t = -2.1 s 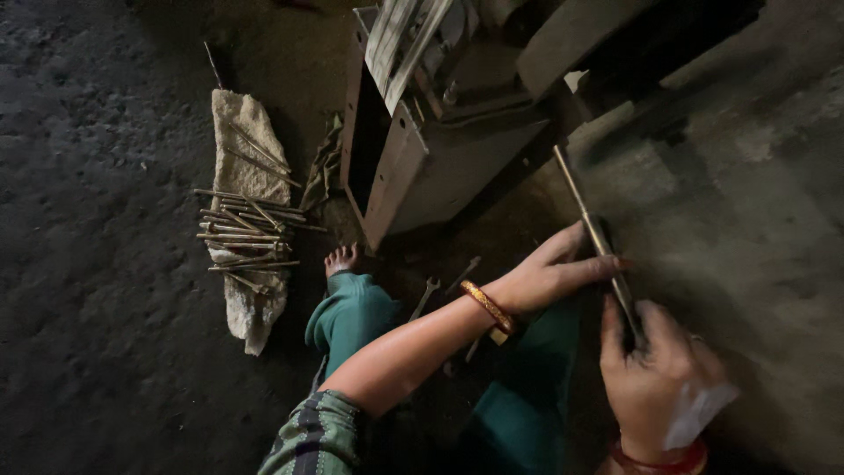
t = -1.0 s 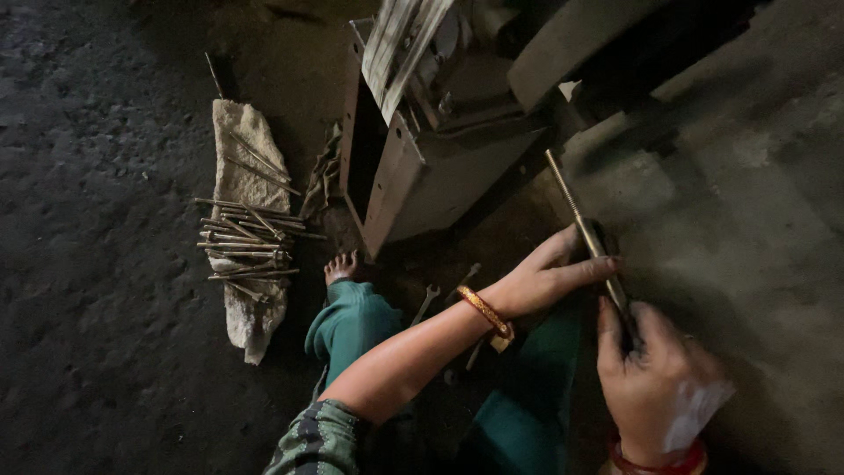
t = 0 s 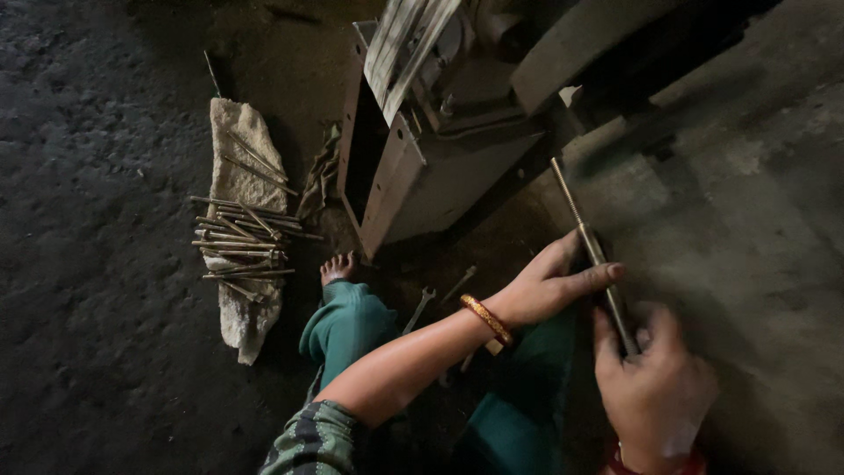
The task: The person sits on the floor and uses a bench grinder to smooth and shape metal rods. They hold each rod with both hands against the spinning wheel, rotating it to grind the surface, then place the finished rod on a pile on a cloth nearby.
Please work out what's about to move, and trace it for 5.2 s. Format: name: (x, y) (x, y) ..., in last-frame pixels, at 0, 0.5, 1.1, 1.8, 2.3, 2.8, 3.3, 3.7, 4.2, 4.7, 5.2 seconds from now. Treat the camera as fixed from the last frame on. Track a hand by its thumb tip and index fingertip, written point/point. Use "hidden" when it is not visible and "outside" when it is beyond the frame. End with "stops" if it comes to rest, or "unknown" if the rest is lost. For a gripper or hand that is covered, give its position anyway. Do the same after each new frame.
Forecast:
long metal rod: (595, 253) (588, 240) (593, 249) (588, 239) (587, 240) (589, 251) (595, 264) (590, 253) (586, 238) (583, 225) (580, 230)
left hand: (613, 275)/(613, 253) (609, 258)/(610, 236) (612, 268)/(614, 236) (610, 257)/(608, 235) (608, 256)/(610, 227) (608, 273)/(605, 249) (612, 283)/(609, 261) (612, 268)/(608, 248) (610, 250)/(603, 224) (604, 235)/(598, 214) (601, 249)/(597, 221)
right hand: (597, 316)/(622, 330) (604, 297)/(623, 299) (612, 306)/(627, 309) (609, 293)/(614, 329) (610, 291)/(611, 334) (608, 309)/(614, 343) (603, 326)/(619, 328) (603, 308)/(611, 340) (604, 293)/(605, 333) (603, 275)/(590, 309) (599, 291)/(598, 326)

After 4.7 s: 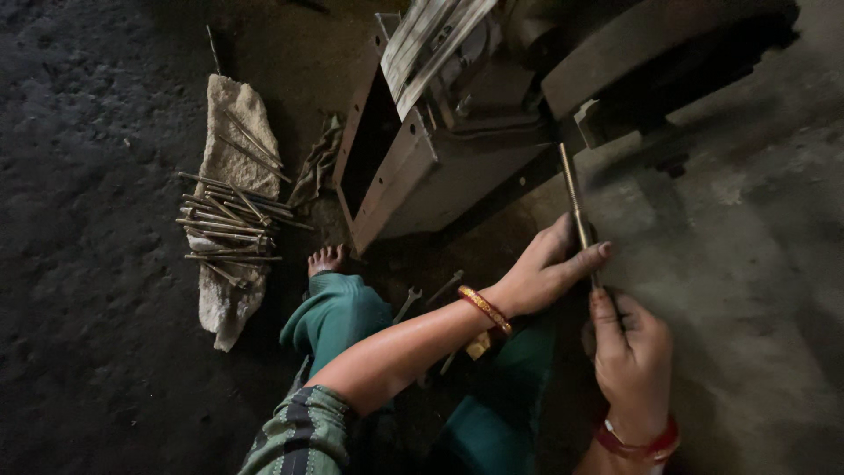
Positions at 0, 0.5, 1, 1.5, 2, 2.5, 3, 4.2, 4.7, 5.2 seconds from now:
long metal rod: (585, 240) (582, 245) (587, 244) (584, 237) (584, 248) (590, 241) (585, 239) (516, 246) (517, 246) (520, 253)
left hand: (606, 251)/(599, 231) (602, 263)/(599, 237) (606, 256)/(597, 238) (603, 249)/(590, 243) (603, 258)/(587, 251) (607, 249)/(591, 245) (604, 248)/(594, 239) (554, 243)/(538, 250) (558, 246)/(542, 258) (558, 252)/(544, 263)
right hand: (601, 289)/(585, 321) (595, 304)/(590, 338) (602, 305)/(599, 334) (613, 293)/(595, 338) (571, 317)/(585, 318) (593, 299)/(591, 328) (609, 293)/(592, 321) (444, 312)/(447, 286) (445, 316)/(443, 291) (452, 320)/(446, 305)

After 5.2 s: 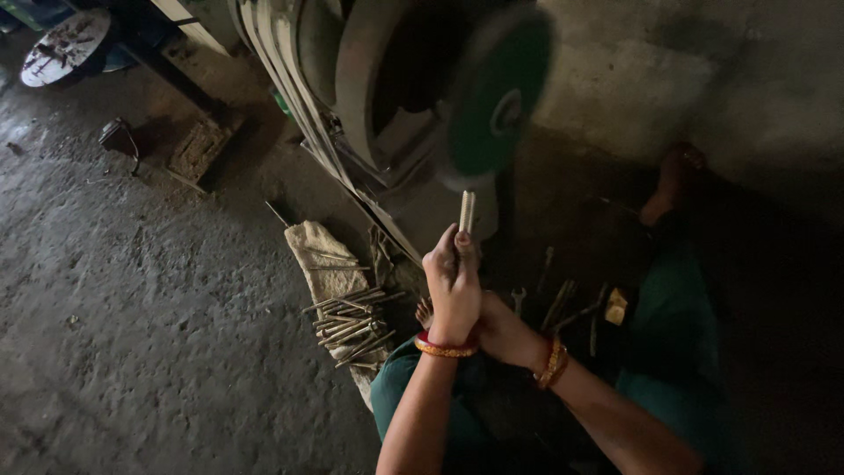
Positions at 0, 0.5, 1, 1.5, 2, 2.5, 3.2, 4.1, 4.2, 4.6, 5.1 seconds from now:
long metal rod: (464, 235) (502, 295) (542, 357) (531, 401) (526, 371) (507, 337) (475, 237) (475, 225) stops
left hand: (464, 229)/(475, 238) (503, 292)/(517, 298) (521, 381)/(554, 379) (530, 387)/(541, 371) (530, 374)/(546, 375) (499, 320)/(521, 335) (478, 265)/(476, 243) (491, 220)/(481, 194) (488, 220)/(479, 195) stops
right hand: (459, 323)/(445, 313) (517, 316)/(508, 302) (584, 360)/(578, 335) (546, 465)/(543, 459) (542, 426)/(544, 421) (546, 317)/(525, 295) (533, 245)/(535, 228) (545, 277)/(556, 260) (550, 274)/(563, 262) (539, 279)/(561, 255) (541, 268)/(551, 248)

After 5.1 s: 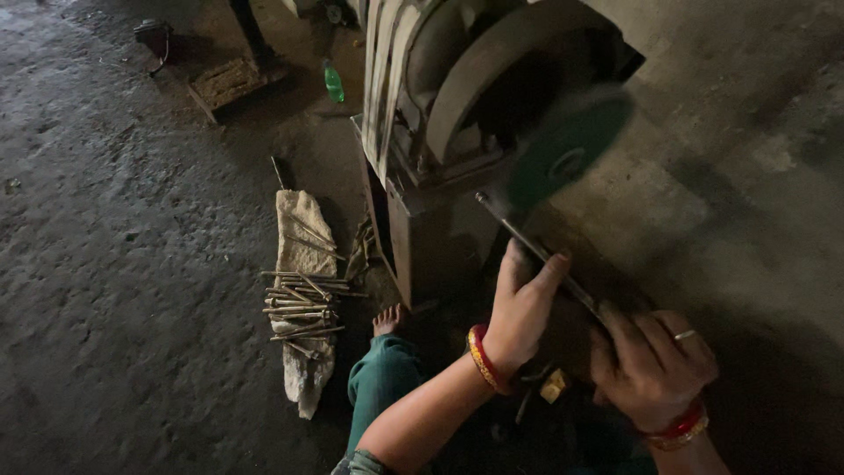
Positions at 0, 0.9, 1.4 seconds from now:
long metal rod: (543, 256) (561, 268) (553, 267)
left hand: (563, 257)/(557, 228) (581, 271)/(581, 241) (579, 273)/(575, 240)
right hand: (601, 324)/(614, 308) (601, 361)/(627, 353) (587, 364)/(619, 350)

